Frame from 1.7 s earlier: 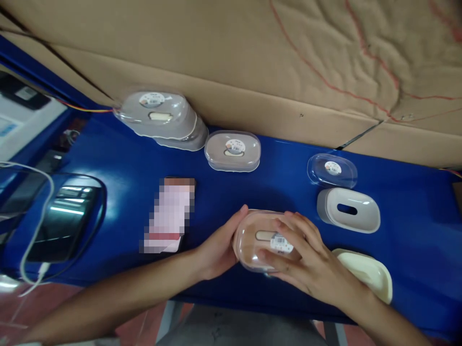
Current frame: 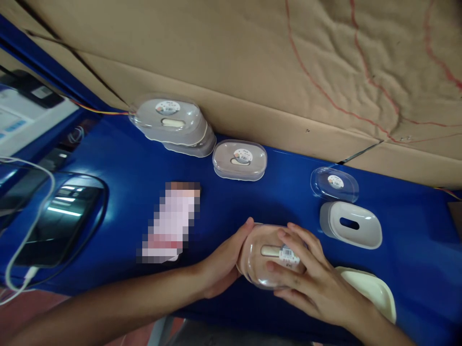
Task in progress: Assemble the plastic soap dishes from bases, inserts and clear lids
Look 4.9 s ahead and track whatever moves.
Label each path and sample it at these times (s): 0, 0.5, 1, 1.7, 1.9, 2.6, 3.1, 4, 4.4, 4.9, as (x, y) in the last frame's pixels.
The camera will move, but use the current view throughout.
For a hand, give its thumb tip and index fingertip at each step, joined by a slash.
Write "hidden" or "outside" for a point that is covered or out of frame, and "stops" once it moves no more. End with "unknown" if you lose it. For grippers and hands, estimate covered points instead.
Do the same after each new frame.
peach soap dish insert: (268, 255) (269, 251) (283, 234) (291, 169) stops
clear lid with sticker: (274, 256) (275, 252) (287, 233) (294, 166) stops
cream soap dish base: (270, 251) (271, 248) (280, 229) (290, 170) stops
gray soap dish insert: (351, 224) (351, 224) (351, 224) (351, 224) (351, 224) (351, 224) (351, 224) (351, 224) (332, 222) (289, 263)
cream soap dish base: (367, 294) (367, 294) (367, 294) (367, 294) (365, 279) (374, 282) (302, 297) (263, 255) (268, 253) (250, 260)
left hand: (255, 216)/(286, 234) (261, 227)/(284, 230) (250, 216)/(280, 220) (262, 240)/(276, 242) (262, 238)/(274, 241) (275, 249)/(278, 250) (280, 259)/(279, 252) (245, 207)/(270, 221) (246, 208)/(272, 230) (255, 220)/(283, 230)
right hand: (280, 282)/(264, 268) (278, 279)/(264, 264) (291, 255)/(291, 224) (303, 194)/(305, 159) (350, 261)/(345, 250) (325, 283)/(317, 267) (287, 296)/(283, 270) (326, 240)/(327, 217) (317, 238)/(324, 223) (279, 310)/(282, 264)

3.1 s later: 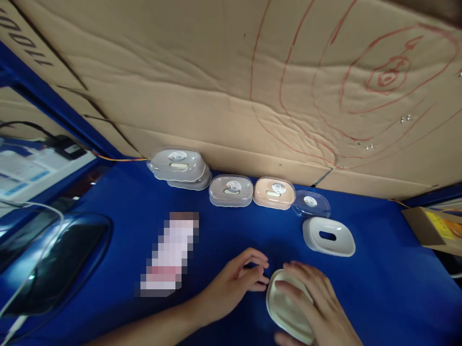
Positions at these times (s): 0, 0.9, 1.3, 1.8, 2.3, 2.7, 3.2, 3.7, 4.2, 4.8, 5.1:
gray soap dish insert: (329, 236) (329, 236) (312, 234) (276, 268) (271, 270) (266, 268) (265, 264) (264, 258) stops
clear lid with sticker: (311, 204) (311, 204) (311, 204) (311, 204) (311, 204) (311, 204) (309, 201) (307, 224) (270, 260) (274, 262) (276, 265)
cream soap dish base: (292, 305) (255, 268) (259, 265) (244, 272) (242, 272) (240, 265) (265, 261) (265, 255) stops
left hand: (268, 266)/(269, 265) (238, 228)/(261, 240) (239, 229)/(262, 247) (247, 237)/(271, 245) (248, 243)/(273, 247) (260, 273)/(271, 249) (252, 266)/(264, 248) (251, 253)/(264, 246) (248, 240)/(268, 244) (260, 267)/(272, 246) (261, 269)/(274, 250)
right hand: (282, 311)/(274, 283) (307, 249)/(306, 230) (302, 250)/(306, 237) (270, 311)/(271, 272) (263, 323)/(267, 273) (266, 321)/(262, 271) (299, 225)/(305, 204) (302, 240)/(307, 212) (274, 289)/(274, 248) (276, 300)/(275, 248) (276, 304)/(275, 248)

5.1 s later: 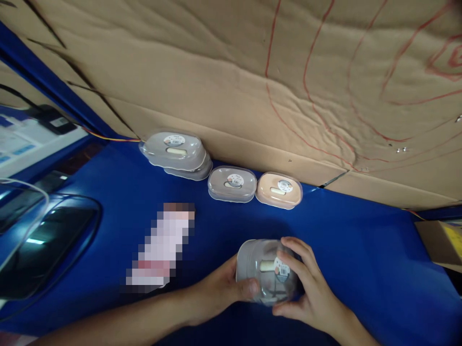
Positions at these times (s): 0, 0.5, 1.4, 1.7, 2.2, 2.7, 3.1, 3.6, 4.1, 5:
gray soap dish insert: (265, 271) (265, 274) (266, 274) (266, 272) (266, 272) (266, 271) (266, 271) (282, 253) (326, 214) (336, 213)
clear lid with sticker: (276, 274) (276, 276) (278, 275) (277, 274) (275, 274) (275, 273) (275, 273) (286, 253) (328, 211) (335, 208)
cream soap dish base: (267, 266) (268, 271) (271, 270) (269, 269) (270, 268) (270, 268) (269, 268) (280, 252) (324, 215) (327, 210)
gray soap dish insert: (232, 185) (232, 185) (232, 185) (232, 185) (232, 185) (232, 185) (232, 185) (232, 185) (234, 187) (260, 265)
clear lid with sticker: (233, 181) (233, 181) (233, 181) (233, 181) (233, 181) (233, 181) (233, 181) (233, 181) (235, 182) (259, 252)
cream soap dish base: hidden hidden hidden hidden hidden hidden hidden (232, 186) (242, 212) (262, 267)
left hand: (260, 284)/(275, 257) (256, 281)/(273, 262) (255, 280)/(274, 260) (256, 277)/(276, 258) (250, 261)/(267, 260) (250, 252)/(280, 265) (252, 263)/(275, 257) (262, 263)/(266, 243) (236, 212)/(246, 185) (251, 276)/(252, 227)
right hand: (272, 315)/(276, 255) (274, 327)/(276, 253) (288, 323)/(279, 250) (282, 328)/(279, 253) (267, 313)/(275, 254) (267, 324)/(272, 258) (268, 319)/(271, 257) (287, 277)/(288, 242) (323, 226)/(329, 207) (267, 295)/(277, 237)

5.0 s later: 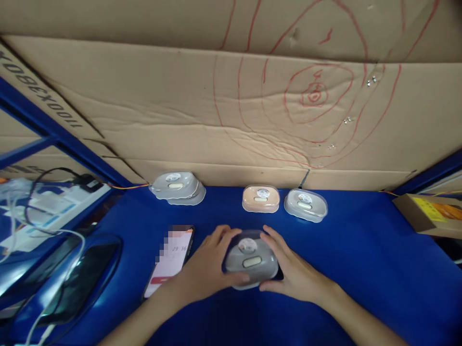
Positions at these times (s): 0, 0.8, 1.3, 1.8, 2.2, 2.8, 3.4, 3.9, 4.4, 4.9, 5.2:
peach soap dish insert: (261, 200) (261, 200) (261, 200) (261, 200) (261, 200) (261, 200) (262, 207) (240, 234) (250, 251) (247, 250) (251, 255)
clear lid with sticker: (261, 196) (261, 196) (261, 196) (261, 196) (261, 196) (261, 196) (264, 203) (248, 211) (257, 202) (252, 199) (252, 199)
cream soap dish base: (260, 201) (260, 201) (260, 201) (260, 201) (260, 201) (260, 201) (263, 207) (240, 230) (249, 248) (249, 249) (252, 254)
gray soap dish insert: (251, 262) (256, 259) (243, 245) (226, 233) (227, 229) (218, 230) stops
clear lid with sticker: (250, 253) (222, 205) stops
cream soap dish base: (251, 262) (255, 258) (252, 270) (252, 274) (250, 276) (247, 270) (236, 271) (222, 269) stops
left hand: (243, 272)/(239, 231) (250, 291)/(262, 238) (235, 262)/(243, 230) (213, 251)/(229, 229) (226, 252)/(239, 230) (234, 270)/(245, 263) (239, 257)/(245, 242) (232, 240)/(227, 213) (241, 266)/(240, 224) (239, 277)/(238, 220) (244, 283)/(241, 227)
right hand: (263, 291)/(260, 234) (263, 288)/(259, 235) (264, 281)/(260, 232) (270, 293)/(256, 246) (272, 288)/(257, 253) (268, 221)/(262, 202) (267, 219)/(264, 198) (256, 229)/(252, 205) (266, 216)/(260, 202) (252, 280)/(236, 226) (257, 285)/(242, 231)

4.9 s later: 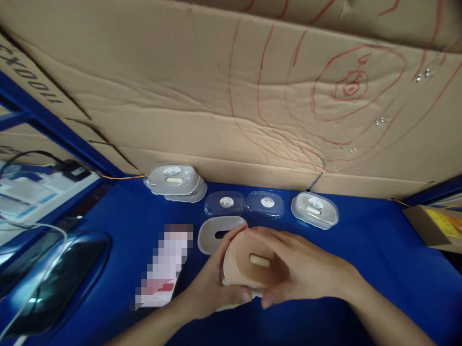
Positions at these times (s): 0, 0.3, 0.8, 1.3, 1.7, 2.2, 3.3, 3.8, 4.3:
peach soap dish insert: (256, 262) (260, 267) (260, 265) (277, 225) (271, 233) stops
cream soap dish base: (259, 261) (262, 267) (262, 264) (272, 307) (279, 306) (281, 290) (284, 277) stops
gray soap dish insert: (315, 210) (315, 210) (315, 210) (315, 210) (315, 210) (315, 210) (302, 206) (301, 207) (318, 221)
clear lid with sticker: (315, 207) (315, 207) (315, 207) (315, 207) (315, 207) (315, 207) (306, 202) (304, 204) (323, 219)
cream soap dish base: (313, 210) (313, 210) (313, 210) (313, 210) (313, 210) (313, 210) (295, 213) (339, 280) (339, 280)
left hand: (250, 299)/(246, 226) (255, 306)/(249, 233) (254, 306)/(247, 232) outside/(280, 286) outside/(282, 286) (275, 339)/(278, 271) (280, 310)/(278, 264) (277, 306)/(277, 266) (276, 307)/(275, 265)
right hand: (263, 300)/(245, 234) (268, 305)/(250, 240) (270, 310)/(248, 242) (278, 248)/(269, 214) (272, 258)/(261, 227) (279, 245)/(269, 217) (298, 219)/(299, 185) (300, 223)/(298, 190) (319, 235)/(309, 202)

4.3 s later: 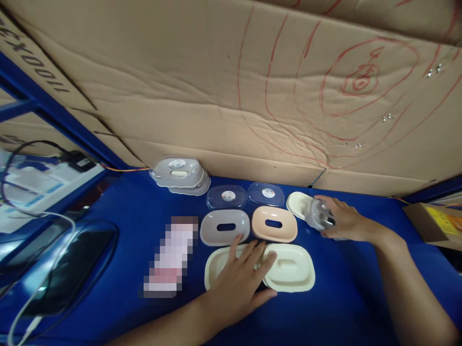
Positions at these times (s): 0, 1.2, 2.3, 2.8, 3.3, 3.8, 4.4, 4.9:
gray soap dish insert: (320, 215) (368, 254) (318, 226) (318, 226) (317, 224) (312, 221) (316, 221) (316, 221)
clear lid with sticker: (324, 213) (383, 254) (306, 194) stops
cream soap dish base: (302, 206) (302, 206) (302, 206) (302, 206) (302, 206) (302, 206) (302, 206) (323, 254)
left hand: (278, 294)/(277, 256) (278, 293)/(274, 251) (267, 286)/(270, 262) (266, 288)/(270, 262) (269, 297)/(273, 261) (257, 254)/(253, 225) (263, 266)/(263, 232) (260, 261)/(256, 225)
right hand: (320, 229)/(311, 197) (379, 284)/(351, 224) (302, 207)/(298, 181) (298, 207)/(290, 185) (315, 244)/(306, 229) (311, 234)/(306, 223) (322, 237)/(321, 237) (311, 263)/(316, 263)

